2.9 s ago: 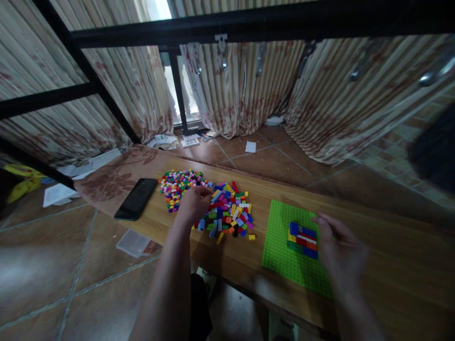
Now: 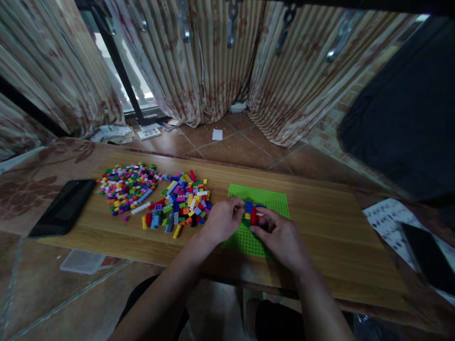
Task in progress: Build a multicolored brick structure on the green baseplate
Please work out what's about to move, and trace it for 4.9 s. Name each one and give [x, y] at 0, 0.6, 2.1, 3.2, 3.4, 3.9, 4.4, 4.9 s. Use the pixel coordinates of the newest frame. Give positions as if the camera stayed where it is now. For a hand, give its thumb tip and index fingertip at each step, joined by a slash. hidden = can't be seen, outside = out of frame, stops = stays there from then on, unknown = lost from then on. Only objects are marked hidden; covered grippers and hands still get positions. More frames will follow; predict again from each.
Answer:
long red brick: [254, 216] [254, 217] [217, 223] [215, 226] stops
left hand: [241, 210]/[247, 208] [241, 212]/[247, 209] [182, 185]/[185, 184] [170, 189]/[175, 188] [171, 186]/[174, 184] [174, 191]/[178, 191] [189, 180]/[185, 177] [185, 180]/[185, 179]
right hand: [252, 227]/[254, 211] [251, 225]/[251, 208] [210, 233]/[216, 213] [209, 213]/[208, 206] [209, 213]/[207, 207] [209, 214]/[207, 210] [211, 212]/[206, 210] [216, 212]/[210, 210]

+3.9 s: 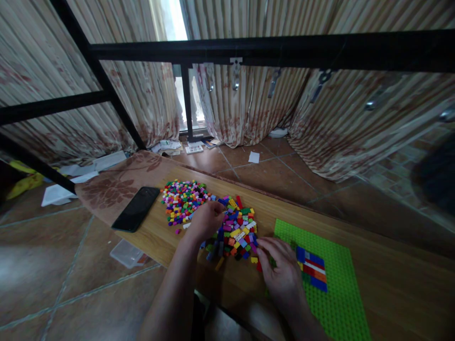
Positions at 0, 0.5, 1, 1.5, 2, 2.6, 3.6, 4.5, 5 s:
yellow brick: hidden hidden hidden [233, 201] [248, 202] [306, 238] [346, 247] [316, 253] [315, 253]
left hand: [223, 214]/[225, 213] [237, 204]/[232, 200] [234, 204]/[232, 202] [233, 204]/[231, 200] [250, 207]/[246, 203] [304, 247]/[311, 241] [235, 202]/[234, 199] [302, 243]/[308, 237] [305, 246]/[315, 242]
right hand: [259, 249]/[256, 243] [261, 247]/[255, 243] [268, 250]/[260, 245] [267, 249]/[260, 245] [276, 245]/[271, 237] [309, 243]/[303, 239] [344, 253]/[343, 245] [320, 259]/[309, 251] [318, 252]/[311, 246]

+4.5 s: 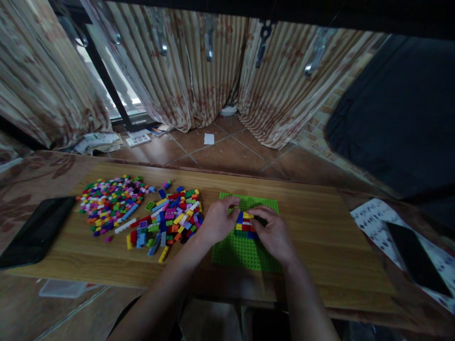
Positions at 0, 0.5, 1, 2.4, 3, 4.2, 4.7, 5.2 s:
small light blue brick: hidden hidden hidden hidden hidden [190, 224] [195, 217] [203, 220]
left hand: [238, 211]/[243, 203] [242, 211]/[250, 206] [242, 212]/[248, 205] [144, 188]/[147, 181] [160, 193]/[163, 190] [170, 201]/[175, 200] [177, 203]/[182, 208] [203, 219]/[203, 217]
right hand: [252, 218]/[245, 214] [252, 214]/[247, 210] [250, 214]/[246, 210] [261, 203]/[258, 200] [199, 228]/[195, 223] [187, 229]/[184, 223] [194, 221]/[191, 216] [199, 225]/[197, 218]

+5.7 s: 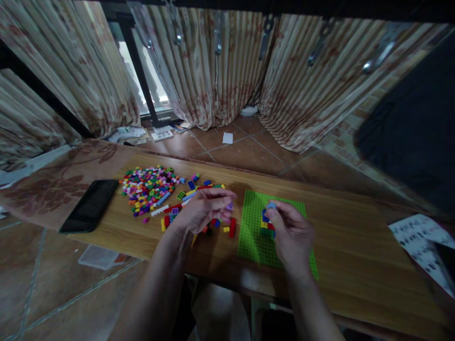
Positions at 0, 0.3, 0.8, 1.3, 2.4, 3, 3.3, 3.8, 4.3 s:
small light blue brick: [272, 206] [304, 206] [295, 216] [283, 216] stops
small purple brick: [230, 207] [238, 205] [243, 211] hidden hidden hidden hidden hidden hidden
left hand: [236, 204]/[236, 199] [242, 203]/[244, 201] [251, 202]/[253, 207] [262, 210]/[256, 218] [264, 208]/[266, 208] [216, 199]/[216, 204] [209, 199]/[205, 209] [200, 194]/[197, 209] [203, 197]/[204, 208]
right hand: [269, 210]/[270, 204] [305, 207]/[307, 203] [293, 216]/[294, 213] [287, 218]/[284, 214] [285, 218]/[283, 213] [259, 223]/[253, 219] [222, 229]/[217, 222] [218, 223]/[215, 217] [217, 216]/[210, 208]

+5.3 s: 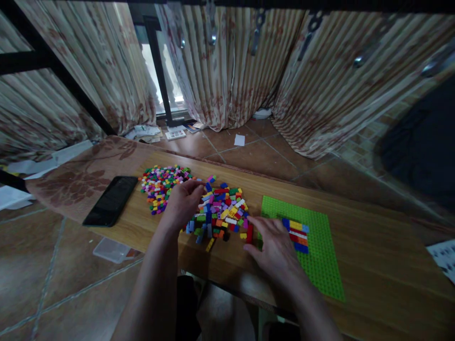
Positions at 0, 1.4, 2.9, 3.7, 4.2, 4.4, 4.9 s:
long red brick: [250, 232] [332, 241] [310, 235] stops
left hand: [206, 188]/[208, 187] [298, 225]/[291, 216] [307, 238]/[295, 211] [307, 237]/[296, 213] [306, 239]/[297, 214] [305, 238]/[296, 215] [310, 239]/[298, 217]
right hand: [248, 243]/[245, 219] [319, 249]/[328, 228] [318, 245]/[323, 224] [317, 246]/[316, 225] [318, 247]/[315, 226] [319, 247]/[315, 226] [321, 241]/[316, 223]

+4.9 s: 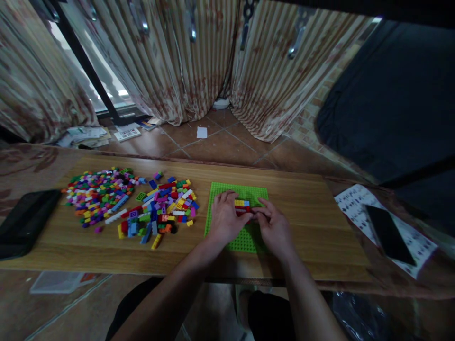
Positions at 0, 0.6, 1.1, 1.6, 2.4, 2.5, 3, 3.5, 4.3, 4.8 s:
long white brick: [116, 216] [116, 216] [116, 216] [116, 216] [113, 210] [116, 200] [226, 208] [245, 214] stops
left hand: [250, 213]/[241, 197] [199, 182]/[199, 178] [151, 178]/[155, 176] [104, 191]/[110, 188] [118, 211]/[110, 219] [124, 204]/[120, 211] [227, 217]/[226, 212] [229, 205]/[228, 198] [240, 211]/[232, 195] [241, 209]/[233, 195]
right hand: [258, 212]/[256, 198] [263, 202]/[262, 195] [198, 222]/[192, 217] [149, 261]/[144, 255] [169, 237]/[159, 236] [179, 232]/[168, 227] [221, 222]/[227, 203] [241, 223]/[244, 204] [246, 224]/[249, 202] [246, 224]/[250, 203]

